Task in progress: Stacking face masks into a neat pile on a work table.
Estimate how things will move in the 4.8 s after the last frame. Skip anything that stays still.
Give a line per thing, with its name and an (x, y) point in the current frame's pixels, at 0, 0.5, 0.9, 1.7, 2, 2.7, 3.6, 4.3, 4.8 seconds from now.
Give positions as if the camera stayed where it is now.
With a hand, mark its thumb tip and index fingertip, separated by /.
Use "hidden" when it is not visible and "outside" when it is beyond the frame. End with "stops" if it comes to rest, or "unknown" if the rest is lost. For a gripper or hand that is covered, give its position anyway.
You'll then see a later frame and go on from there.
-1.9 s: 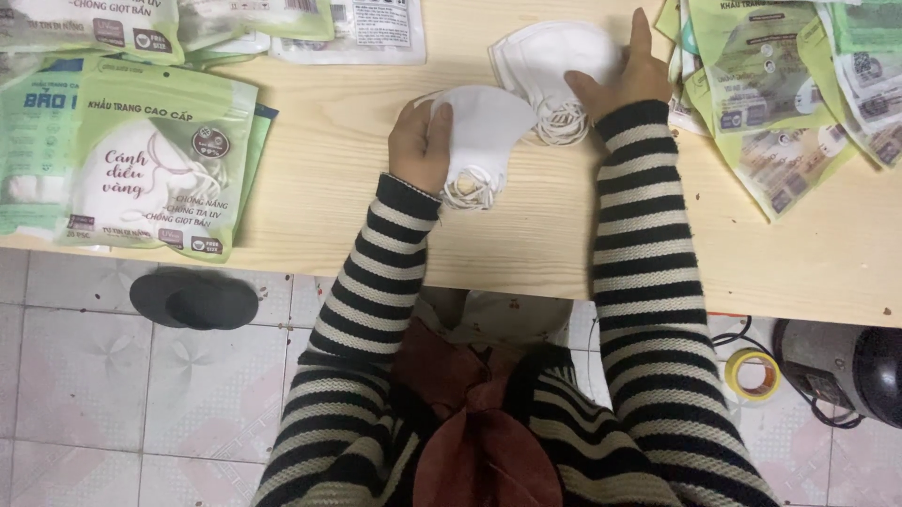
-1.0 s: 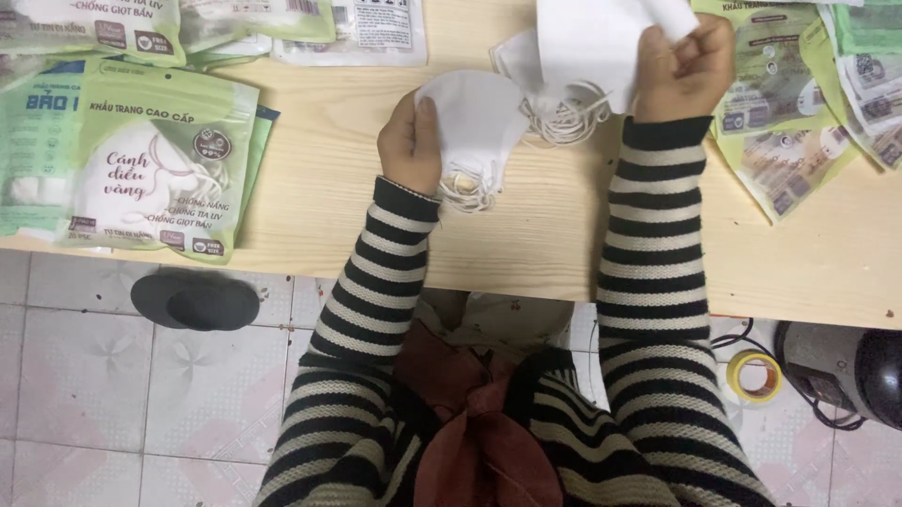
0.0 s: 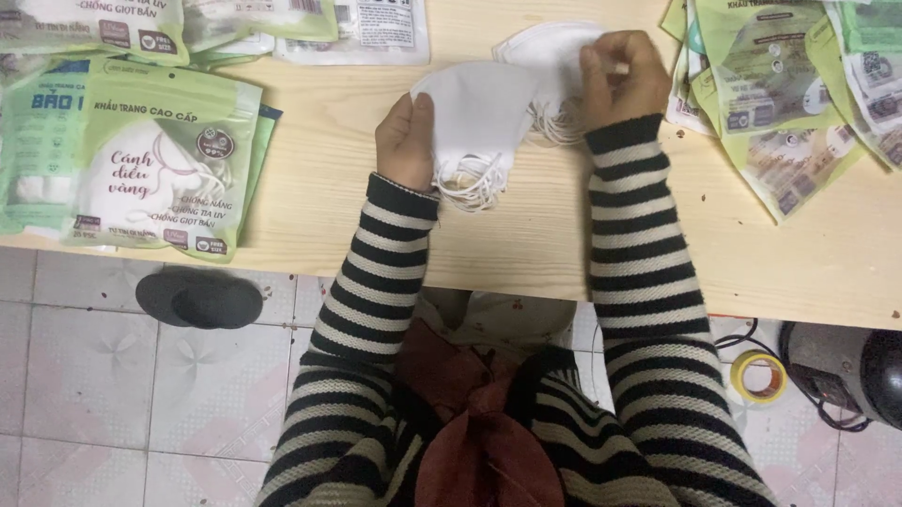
white face mask: (552, 56) (552, 56) (567, 60) (482, 108) (477, 109) (477, 109) hidden hidden hidden
white face mask: hidden hidden hidden (559, 50) (559, 50) (576, 51) (490, 98) (478, 108) (478, 107)
right hand: (590, 47)/(597, 55) (574, 72)/outside (607, 40)/(617, 19) (515, 83)/(522, 80) (582, 56)/(636, 16) (608, 44)/(645, 5) (540, 79)/(554, 70) (572, 73)/(637, 17) (607, 52)/(620, 42)

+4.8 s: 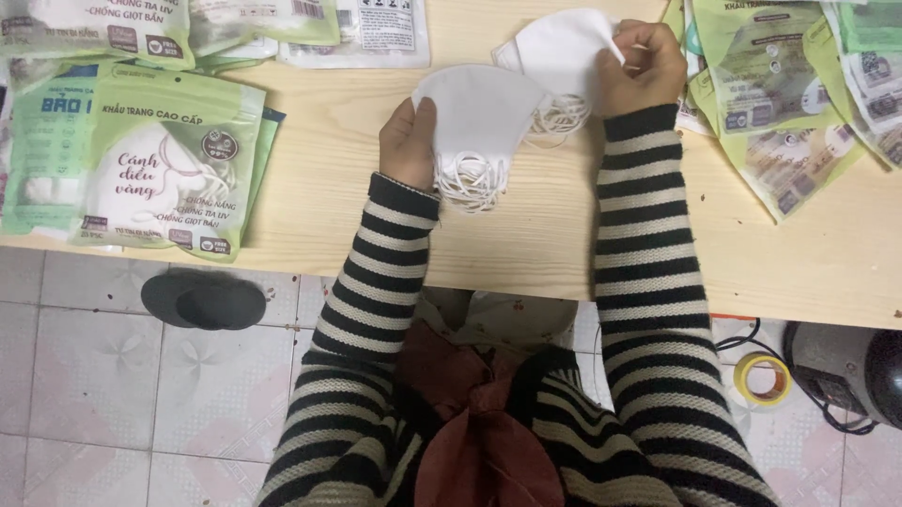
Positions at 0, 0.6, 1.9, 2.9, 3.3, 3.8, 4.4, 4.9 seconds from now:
stack of white face masks: (475, 123) (470, 124) (477, 134) (474, 132) (466, 140) (472, 129) stops
white face mask: (567, 49) (577, 36) (482, 123) (477, 121) hidden hidden hidden hidden
white face mask: hidden hidden (556, 61) (576, 52) (512, 85) (474, 115) (480, 119) (481, 122)
white face mask: hidden hidden hidden hidden hidden (544, 62) (561, 54) (572, 30)
left hand: (428, 100)/(444, 92) (427, 102)/(447, 100) (442, 108)/(452, 96) (438, 108)/(447, 97) (422, 103)/(435, 92) (437, 106)/(436, 91) (441, 117)/(455, 100) (449, 116)/(455, 109)
right hand: (606, 55)/(618, 45) (624, 32)/(629, 21) (563, 81)/(629, 11) (642, 32)/(624, 25) (567, 64)/(572, 66) (594, 52)/(594, 51) (584, 54)/(617, 12) (600, 46)/(600, 14)

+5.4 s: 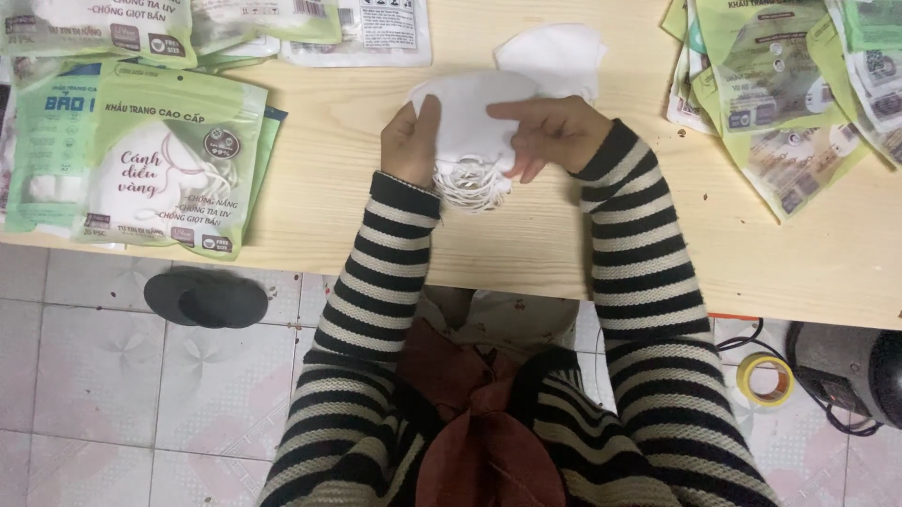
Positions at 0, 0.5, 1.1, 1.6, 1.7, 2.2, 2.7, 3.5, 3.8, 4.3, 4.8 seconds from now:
white face mask: (552, 56) (552, 56) (555, 56) (551, 67) (554, 68) (579, 42) (494, 85) (518, 71) (480, 110) stops
left hand: (431, 98)/(444, 117) (438, 105)/(442, 95) (431, 101)/(452, 109) (433, 102)/(452, 112) (433, 101)/(453, 107) (431, 102)/(452, 110) (417, 96)/(442, 112) (421, 97)/(444, 108) (407, 92)/(433, 87) (432, 98)/(447, 88) (440, 111)/(405, 63)
right hand: (512, 141)/(489, 111) (569, 77)/(615, 39) (594, 66)/(601, 21) (579, 71)/(593, 68) (575, 81)/(597, 82) (620, 48)/(633, 44) (540, 78)/(560, 90) (575, 49)/(576, 58) (529, 83)/(532, 87) (566, 68)/(589, 53) (609, 56)/(590, 61)

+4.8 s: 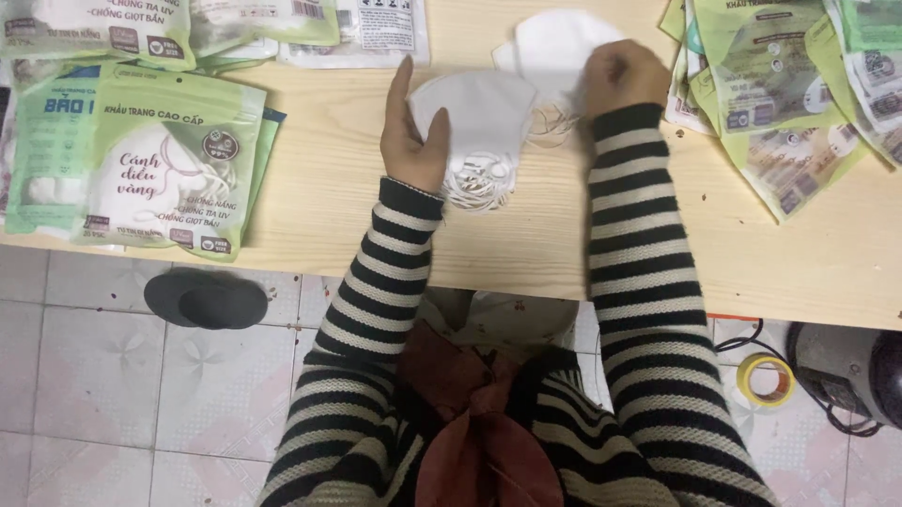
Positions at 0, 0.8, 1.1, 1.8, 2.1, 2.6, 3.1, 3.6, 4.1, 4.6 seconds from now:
stack of white face masks: (478, 128) (481, 131) (483, 129) (482, 127) (475, 141) (481, 130) (482, 128) (475, 144) (483, 124) (555, 79)
white face mask: (561, 49) (484, 110) (485, 106) (480, 107) hidden hidden hidden hidden hidden hidden
white face mask: hidden (542, 57) (548, 59) (589, 39) (473, 101) (482, 104) (481, 107) hidden hidden hidden
white face mask: hidden hidden hidden (550, 60) (550, 60) (551, 59) (580, 37) (482, 85) (393, 76) (398, 70)
left hand: (439, 112)/(404, 64) (431, 103)/(446, 116) (436, 107)/(437, 88) (432, 110)/(409, 67) (406, 92)/(436, 85) (430, 103)/(432, 90) (431, 108)/(412, 74) (414, 94)/(446, 91) (353, 102)/(358, 83) (361, 101)/(358, 85)
right hand: (608, 56)/(589, 62) (568, 77)/(562, 68) (560, 87)/(565, 82) (614, 47)/(609, 35) (510, 107)/(501, 103) (564, 86)/(572, 68) (596, 72)/(588, 65) (513, 100)/(507, 104) (452, 150)/(464, 133) (522, 126)/(529, 98)

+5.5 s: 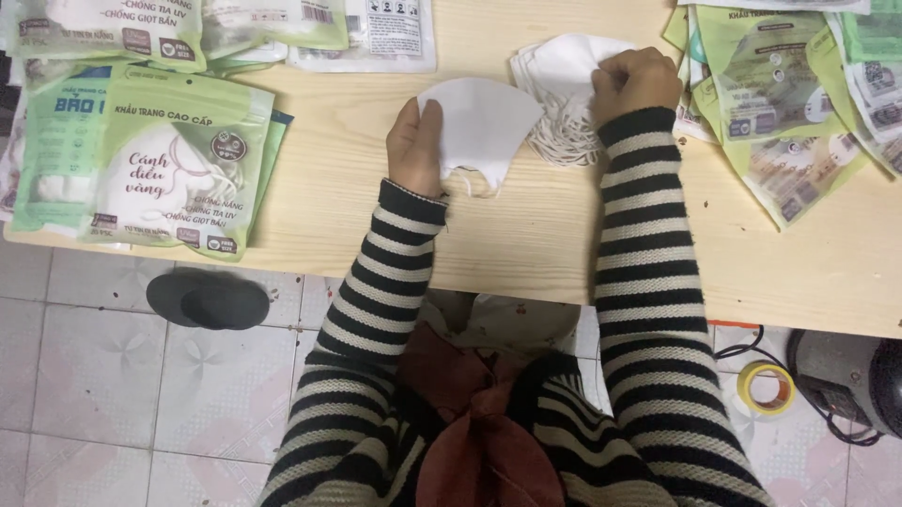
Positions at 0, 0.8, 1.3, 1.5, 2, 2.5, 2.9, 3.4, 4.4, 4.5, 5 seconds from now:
white face mask: (572, 66) (471, 109) (467, 113) (466, 113) (466, 111) (461, 111) hidden hidden hidden hidden hidden
white face mask: hidden (577, 66) (577, 66) (577, 66) (577, 65) (540, 72) (470, 105) (470, 103) (463, 108) (464, 107) hidden
white face mask: hidden hidden hidden hidden hidden hidden (584, 74) (584, 74) (605, 41) (562, 46) (475, 103)
left hand: (433, 103)/(448, 97) (420, 100)/(439, 82) (433, 104)/(446, 86) (423, 103)/(437, 89) (420, 101)/(432, 87) (420, 101)/(435, 88) (427, 104)/(440, 82) (432, 103)/(445, 86) (423, 102)/(434, 84) (424, 101)/(435, 84) (422, 101)/(448, 87)
right hand: (600, 73)/(602, 77) (513, 104)/(512, 112) (491, 116)/(494, 125) (553, 76)/(548, 75) (598, 95)/(582, 99) (566, 69)/(559, 71) (489, 115)/(479, 117) (483, 115)/(475, 116) (611, 53)/(603, 54) (574, 67)/(564, 68) (482, 129)/(479, 123)

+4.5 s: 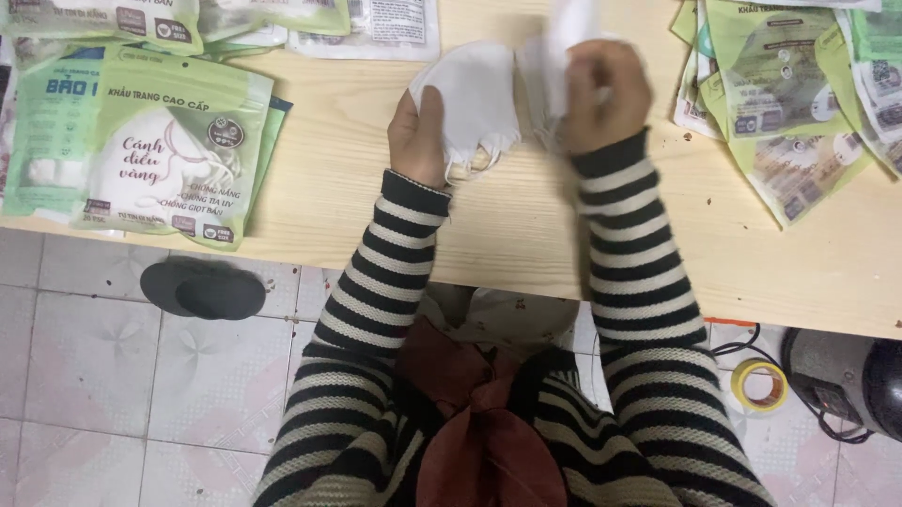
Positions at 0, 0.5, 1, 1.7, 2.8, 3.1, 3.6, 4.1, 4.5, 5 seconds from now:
white face mask: (572, 35) (480, 92) (480, 95) (474, 97) hidden hidden hidden hidden hidden hidden
white face mask: hidden (584, 61) (584, 61) (579, 60) (477, 92) (473, 98) (478, 97) (469, 99) hidden hidden
white face mask: hidden hidden hidden hidden (588, 58) (588, 58) (584, 56) (541, 55) (476, 91) (478, 94)
left hand: (428, 89)/(440, 72) (427, 88)/(453, 75) (431, 92)/(436, 74) (429, 94)/(431, 75) (454, 94)/(450, 74) (435, 95)/(434, 77) (438, 94)/(435, 75) (435, 93)/(434, 72) (427, 89)/(445, 72) (439, 95)/(438, 75)
right hand: (583, 57)/(573, 58) (487, 119)/(483, 114) (589, 78)/(589, 58) (575, 75)/(598, 60) (483, 121)/(492, 136) (549, 89)/(543, 115) (603, 101)/(589, 94) (557, 71)/(549, 81) (502, 114)/(495, 110) (590, 74)/(593, 58)

